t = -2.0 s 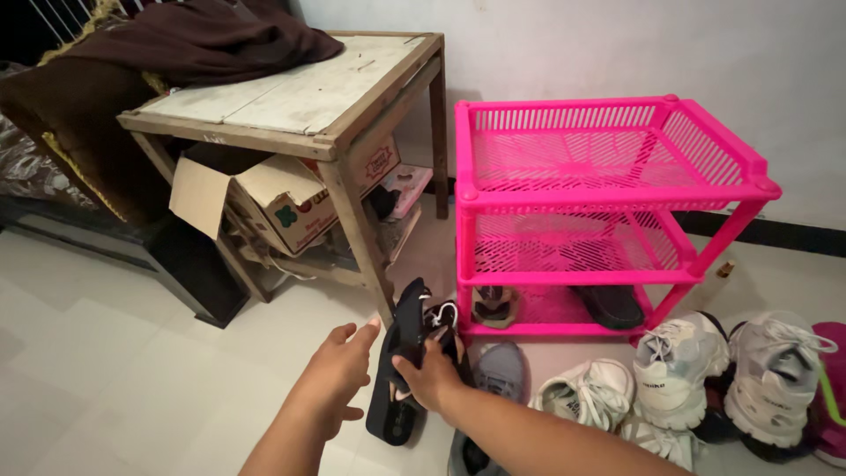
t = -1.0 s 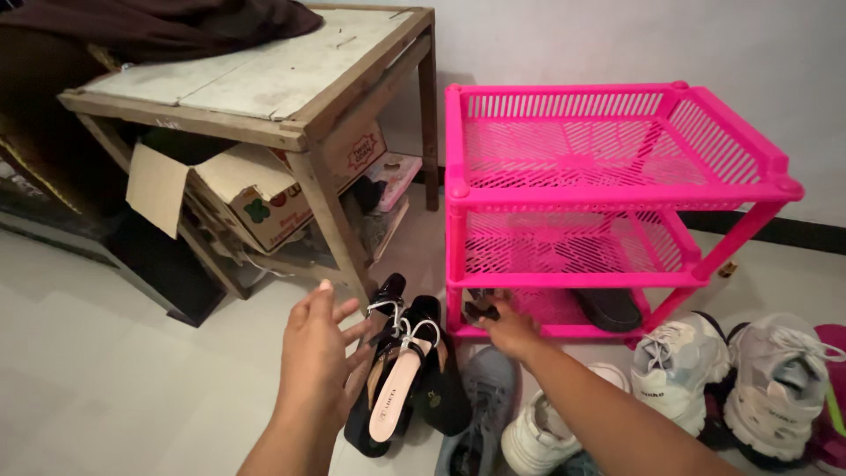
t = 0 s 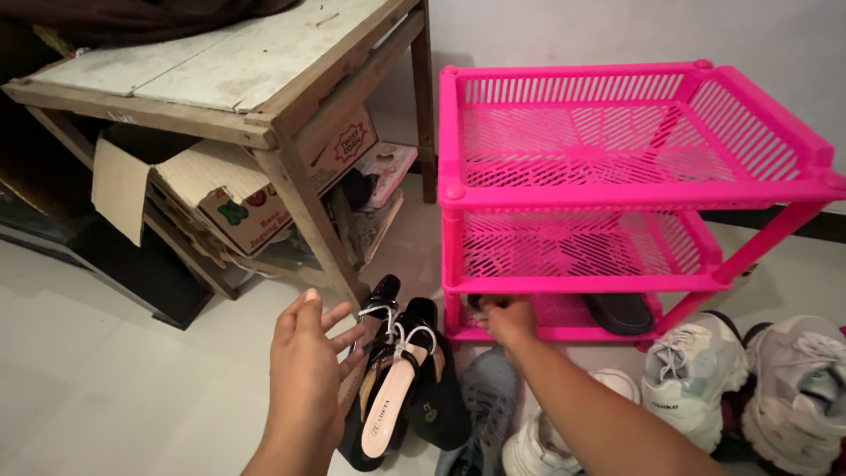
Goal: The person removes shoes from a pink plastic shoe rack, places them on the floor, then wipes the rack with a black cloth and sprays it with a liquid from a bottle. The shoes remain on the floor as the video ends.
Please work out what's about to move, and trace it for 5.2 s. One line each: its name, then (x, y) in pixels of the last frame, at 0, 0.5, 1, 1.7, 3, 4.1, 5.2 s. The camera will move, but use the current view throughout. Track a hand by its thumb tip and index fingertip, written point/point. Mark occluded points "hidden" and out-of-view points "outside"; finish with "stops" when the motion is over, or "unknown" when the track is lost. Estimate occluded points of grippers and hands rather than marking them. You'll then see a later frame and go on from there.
tan strappy sandal: (481, 307) (479, 315) (478, 418) (491, 424) stops
black slide sandal: (612, 303) (612, 303) (612, 303) (612, 303) (601, 297) (768, 367) (746, 418)
left hand: (311, 290)/(315, 297) (316, 283)/(323, 285) (321, 271)/(333, 273) (346, 267)/(352, 268) (384, 251)/(385, 256) (347, 254)/(351, 250) (335, 258)/(346, 254)
right hand: (482, 300)/(484, 301) (487, 316)/(493, 310) (479, 429)/(496, 413) (572, 364)/(565, 368) (594, 328)/(574, 316) outside/(822, 400) outside/(564, 471)

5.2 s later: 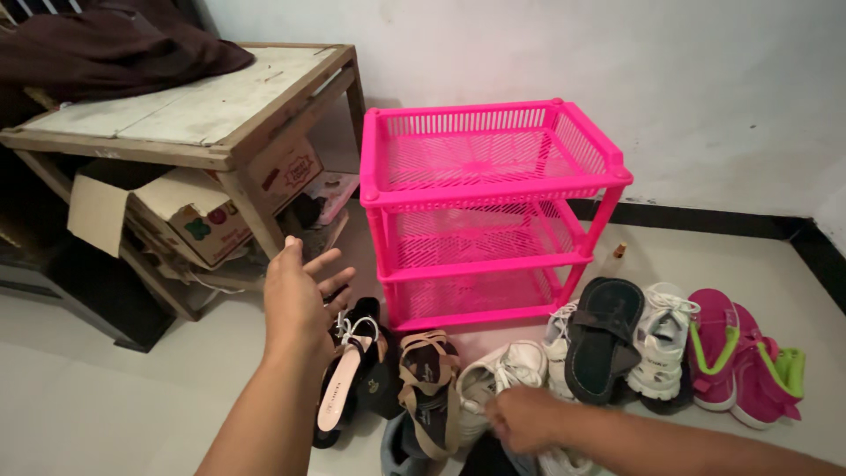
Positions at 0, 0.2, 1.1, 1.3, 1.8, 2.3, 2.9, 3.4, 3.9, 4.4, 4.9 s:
black cloth: (489, 459) (480, 455) (461, 258) (491, 187) (502, 287) (545, 246) (455, 242) (421, 246) (441, 269) (440, 266) (461, 327)
left hand: (290, 241)/(300, 243) (267, 245)/(279, 244) (466, 316)/(442, 250) (465, 264)/(460, 269) (470, 213)/(486, 208) (391, 188)/(399, 187) (316, 162)/(312, 165) (290, 184)/(319, 158) (326, 210)/(322, 204) (315, 225)/(311, 220) (404, 264)/(390, 219)
right hand: (516, 437)/(500, 422) (499, 469)/(492, 460) (523, 114)/(509, 113) (589, 25)/(573, 19) (536, 218)/(498, 249) (701, 143)/(650, 137) (606, 128)/(531, 138) (549, 233)/(500, 214) (537, 210)/(534, 186) (539, 212)/(549, 211) (490, 246)/(471, 239)

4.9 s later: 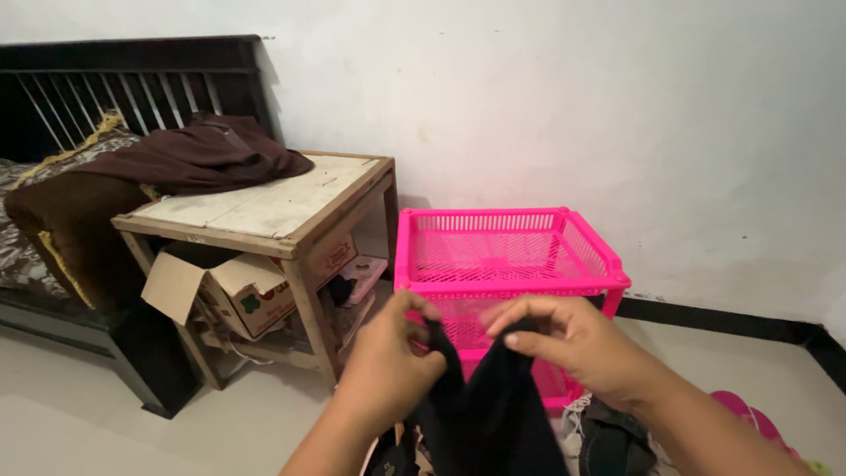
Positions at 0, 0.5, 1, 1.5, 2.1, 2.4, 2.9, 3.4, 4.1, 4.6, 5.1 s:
black cloth: (486, 410) (517, 381) (479, 387) (521, 371) (566, 360) (581, 343) (576, 358) (550, 378) (566, 350) (603, 218) (551, 286)
left hand: (441, 353)/(431, 316) (498, 393)/(478, 366) (460, 333)/(449, 304) (421, 296)/(399, 269) (521, 394)/(494, 368) (552, 440)/(513, 415) (529, 316)/(523, 334) (508, 311)/(485, 301) (439, 316)/(416, 296) (388, 317)/(366, 306) (396, 290)/(375, 283)
right hand: (510, 343)/(495, 336) (520, 323)/(506, 311) (508, 322)/(498, 282) (519, 328)/(506, 317) (558, 319)/(554, 322) (584, 299)/(574, 310) (590, 297)/(563, 297) (578, 335)/(570, 291) (571, 325)/(565, 319) (623, 227)/(622, 212) (567, 310)/(549, 273)

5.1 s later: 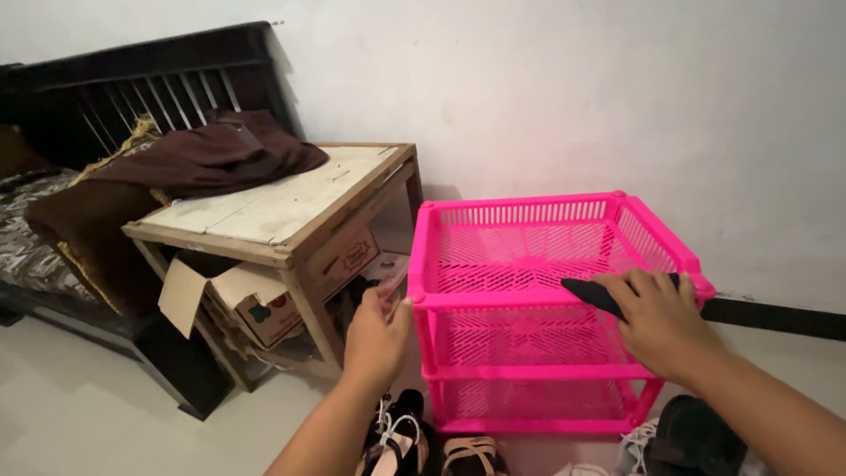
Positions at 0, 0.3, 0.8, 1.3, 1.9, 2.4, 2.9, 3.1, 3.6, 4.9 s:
black cloth: (601, 292) (601, 305) (607, 321) (483, 354) (675, 281) (489, 299) (607, 241) (592, 243) (482, 317) (609, 332)
pink plastic shoe rack: (545, 304) (545, 301) (546, 304) (547, 298) (547, 301) (549, 288) (540, 286) (540, 286) (540, 287) (541, 294)
left hand: (408, 299)/(386, 290) (428, 275)/(402, 265) (423, 296)/(401, 248) (423, 313)/(396, 255) (430, 322)/(391, 268) (431, 318)/(397, 272) (430, 324)/(397, 268) (433, 323)/(399, 268) (432, 317)/(398, 268) (432, 316)/(401, 265)
right hand: (622, 323)/(598, 276) (614, 339)/(599, 286) (620, 358)/(606, 301) (489, 372)/(465, 337) (692, 264)/(685, 263) (498, 336)/(472, 294) (613, 270)/(612, 227) (576, 274)/(590, 240) (521, 343)/(467, 331) (635, 320)/(624, 326)

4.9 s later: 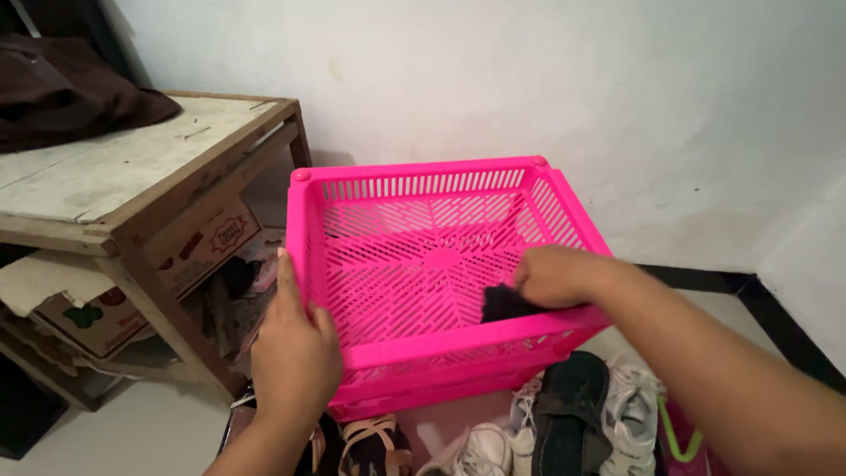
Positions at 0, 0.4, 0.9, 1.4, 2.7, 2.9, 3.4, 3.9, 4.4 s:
black cloth: (509, 304) (413, 317) (487, 309) (415, 328) (520, 301) (429, 321) (543, 254) (566, 191) (567, 232)
right hand: (532, 291)/(521, 296) (449, 326)/(425, 324) (510, 349)/(502, 304) (439, 364)/(418, 324) (536, 338)/(531, 292) (449, 357)/(429, 315) (587, 244)/(576, 231) (571, 235)/(551, 197) (579, 266)/(567, 255)

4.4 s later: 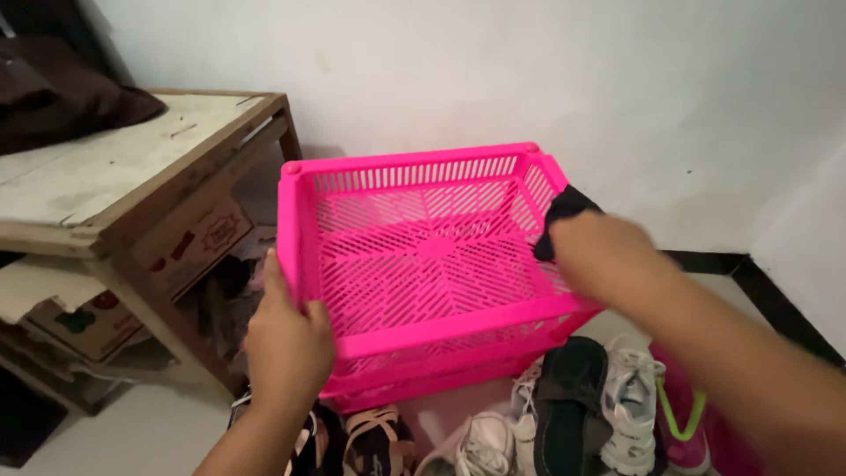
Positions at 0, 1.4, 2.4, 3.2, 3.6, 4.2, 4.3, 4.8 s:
black cloth: (563, 219) (393, 280) (365, 266) (345, 236) (449, 221) (447, 254) (417, 236) (284, 195)
pink plastic shoe rack: (434, 271) (446, 268) (445, 270) (445, 263) (441, 269) (449, 266) (451, 264) (459, 256)
left hand: (313, 304)/(265, 253) (309, 304)/(265, 260) (306, 298)/(261, 254) (309, 307)/(259, 257) (305, 295)/(262, 251) (311, 293)/(263, 251) (312, 299)/(262, 256) (311, 327)/(258, 272)
right hand: (576, 253)/(564, 243) (428, 299)/(392, 293) (380, 297)/(367, 276) (362, 278)/(340, 237) (457, 256)/(442, 219) (458, 252)/(444, 233) (430, 236)/(413, 207) (321, 220)/(272, 185)

